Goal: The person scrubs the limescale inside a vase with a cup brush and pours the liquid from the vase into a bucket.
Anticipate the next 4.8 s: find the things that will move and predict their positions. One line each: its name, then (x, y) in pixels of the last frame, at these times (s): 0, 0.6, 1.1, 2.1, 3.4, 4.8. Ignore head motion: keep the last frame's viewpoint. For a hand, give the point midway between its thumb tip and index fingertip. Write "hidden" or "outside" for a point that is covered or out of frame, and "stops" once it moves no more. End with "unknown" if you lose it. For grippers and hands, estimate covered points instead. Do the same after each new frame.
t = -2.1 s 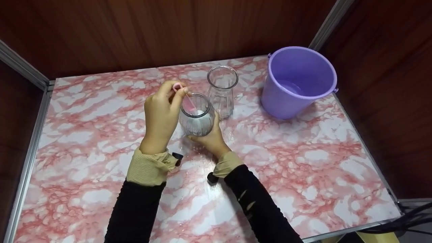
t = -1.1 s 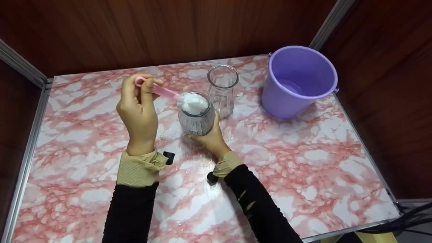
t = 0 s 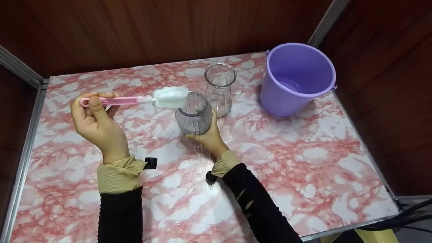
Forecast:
pink-handled sponge cup brush: (136, 101) (121, 104) (121, 110) (136, 124) (136, 133) (136, 132)
left hand: (99, 94) (87, 101) (88, 109) (113, 134) (127, 139) (191, 126)

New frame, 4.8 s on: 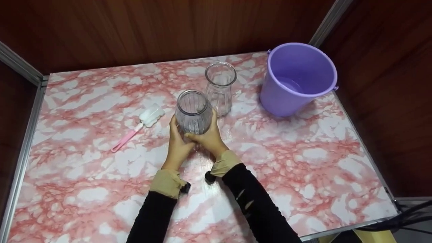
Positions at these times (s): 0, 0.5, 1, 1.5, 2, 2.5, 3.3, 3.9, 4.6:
tall gray-tinted ribbed glass vase: (194, 113) (194, 114) (205, 115) (221, 109) (245, 98) (255, 91) (262, 88) (262, 87) (265, 84)
left hand: (191, 125) (193, 121) (200, 122) (213, 120) (226, 116) (232, 108) (238, 103) (241, 97) (245, 93)
right hand: (200, 117) (200, 117) (210, 118) (226, 110) (254, 99) (266, 90) (274, 84) (280, 81) (283, 79)

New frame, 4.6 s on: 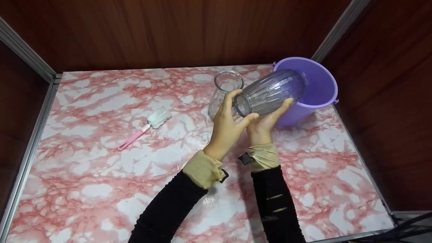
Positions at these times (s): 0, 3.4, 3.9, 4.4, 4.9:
tall gray-tinted ribbed glass vase: (271, 92) (291, 85) (273, 93) (248, 102) (213, 121)
left hand: (253, 100) (280, 95) (250, 109) (230, 124) (206, 129)
right hand: (287, 90) (298, 87) (285, 92) (268, 106) (222, 126)

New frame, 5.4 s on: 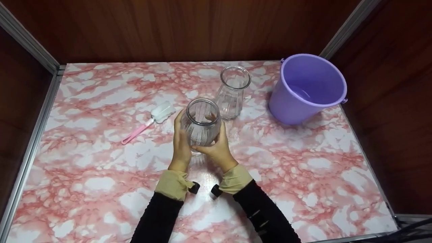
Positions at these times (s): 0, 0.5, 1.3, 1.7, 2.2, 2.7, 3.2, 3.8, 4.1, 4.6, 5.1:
tall gray-tinted ribbed glass vase: (200, 124) (198, 124) (195, 111) (195, 105) (193, 97) (193, 92) stops
clear glass vase with flared rim: (232, 94) (232, 94) (232, 94) (232, 94) (232, 94) (232, 94) (232, 94) (231, 94) (231, 94) (228, 103) (220, 116)
left hand: (189, 116) (183, 112) (181, 101) (178, 96) (193, 95) (193, 91) (193, 90) (192, 91) (191, 92) (191, 107) (204, 110)
right hand: (207, 128) (204, 127) (203, 114) (202, 108) (206, 101) (206, 99) (210, 101) (238, 89) (235, 89) (232, 98) (223, 113)

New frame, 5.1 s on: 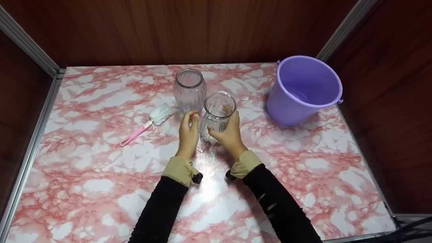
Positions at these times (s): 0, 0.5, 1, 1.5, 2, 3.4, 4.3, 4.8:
pink-handled sponge cup brush: (146, 126) (146, 126) (146, 126) (146, 126) (146, 126) (147, 116) (138, 124) (133, 116)
clear glass vase with flared rim: (217, 117) (211, 129) (203, 135) stops
left hand: (201, 111) (200, 118) (194, 121) (183, 126) (146, 126) (133, 111) (109, 119) (98, 115)
right hand: (221, 115) (214, 126) (205, 132) stops

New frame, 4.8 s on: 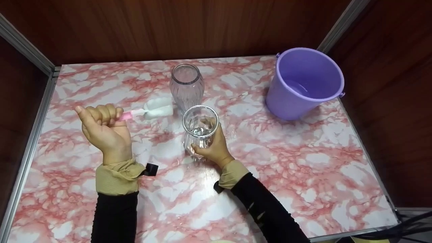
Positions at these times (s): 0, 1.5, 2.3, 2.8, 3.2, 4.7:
pink-handled sponge cup brush: (128, 115) (183, 116) (196, 122) (202, 126) stops
left hand: (92, 115) (169, 101) (200, 108) (213, 116) (215, 120) (212, 114)

